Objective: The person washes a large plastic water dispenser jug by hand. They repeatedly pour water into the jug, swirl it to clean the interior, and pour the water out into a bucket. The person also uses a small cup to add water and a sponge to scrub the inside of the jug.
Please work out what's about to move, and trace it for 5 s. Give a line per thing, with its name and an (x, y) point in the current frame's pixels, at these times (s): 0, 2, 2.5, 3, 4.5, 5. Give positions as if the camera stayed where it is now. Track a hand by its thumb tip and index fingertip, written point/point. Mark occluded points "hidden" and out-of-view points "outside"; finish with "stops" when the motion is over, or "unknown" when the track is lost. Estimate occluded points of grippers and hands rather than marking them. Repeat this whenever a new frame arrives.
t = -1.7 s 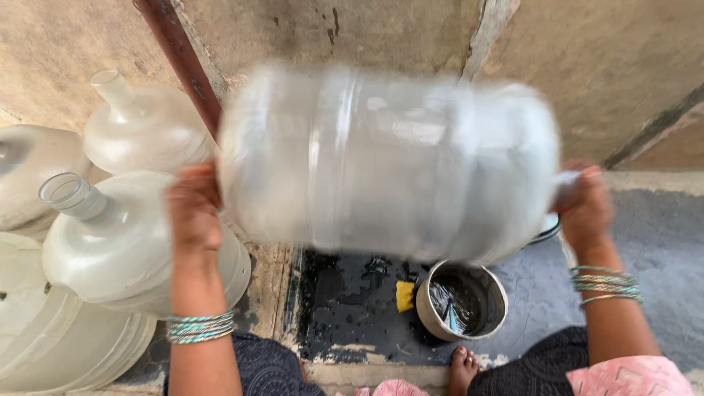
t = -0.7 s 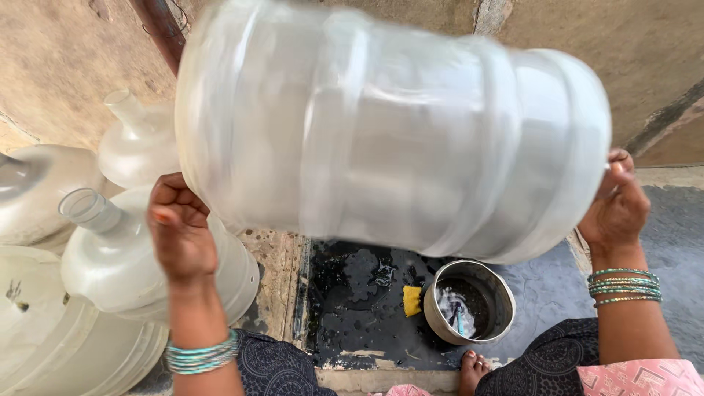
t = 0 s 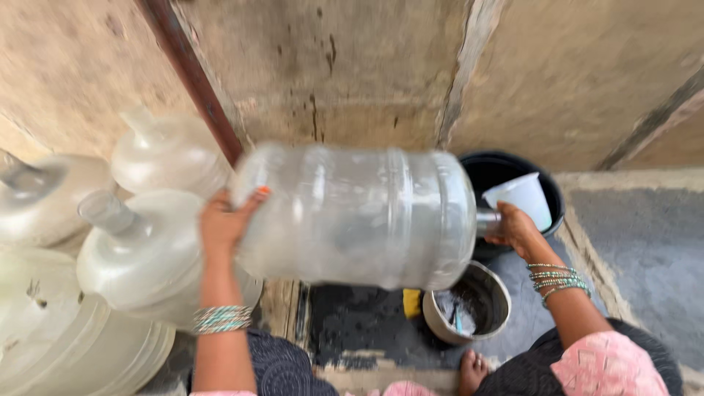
large clear plastic water jug: (357, 217) (472, 118) (457, 104) (426, 79) (507, 112) (518, 118)
left hand: (266, 196)/(236, 199) (591, 107)/outside (422, 276)/(376, 208) (462, 177)/(411, 161) (499, 188)/(459, 171) (496, 203)/(461, 185)
right hand: (502, 205)/(491, 214) (411, 198)/(401, 190) (428, 214)/(419, 204) (436, 200)/(428, 188) (479, 197)/(472, 187) (479, 213)/(473, 205)

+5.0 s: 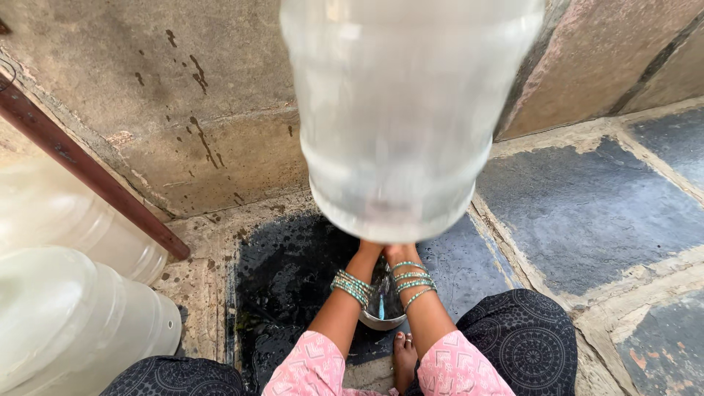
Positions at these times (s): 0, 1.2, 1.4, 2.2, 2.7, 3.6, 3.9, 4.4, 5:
large clear plastic water jug: (401, 110) (396, 99) (398, 84) (393, 76) (351, 45) (273, 81) (285, 86) (185, 101) (352, 77)
left hand: (395, 191)/(368, 181) (382, 173)/(366, 167) (380, 165)/(365, 161) (354, 146)/(349, 144) (265, 193)/(287, 180) (260, 187)/(276, 176) (232, 175)/(247, 167) (137, 167)/(165, 144) (155, 178)/(188, 156)
right hand: (392, 204)/(386, 197) (379, 195)/(378, 187) (380, 187)/(380, 177) (369, 210)/(367, 195) (282, 186)/(289, 177) (271, 186)/(282, 168) (286, 180)/(297, 164) (312, 192)/(321, 168) (317, 212)/(316, 181)

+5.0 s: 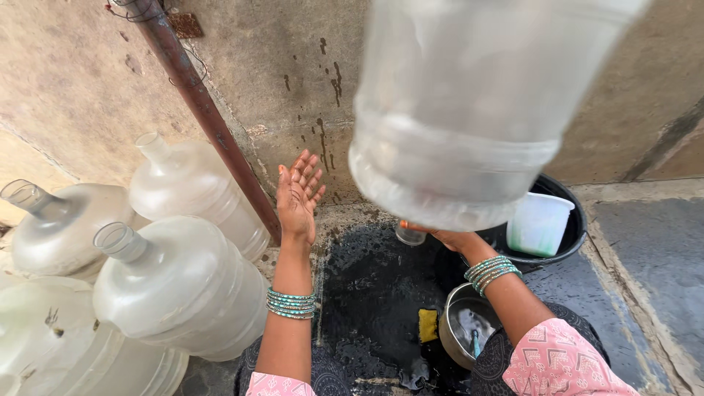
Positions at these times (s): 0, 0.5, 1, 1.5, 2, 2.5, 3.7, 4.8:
large clear plastic water jug: (479, 105) (325, 113) (471, 100) (325, 94) (535, 101) (280, 93) (437, 105) (524, 98)
left hand: (281, 171)/(307, 154) (252, 167)/(288, 141) (277, 168)/(292, 151) (261, 177)/(295, 160) (296, 169)/(310, 152) (245, 173)/(277, 147) (313, 192)/(323, 176) (313, 196)/(347, 153)
right hand: (408, 231)/(412, 200) (412, 214)/(429, 184) (408, 228)/(419, 192) (422, 205)/(438, 184) (423, 229)/(434, 198) (420, 205)/(442, 175) (408, 220)/(422, 197) (412, 212)/(425, 187)

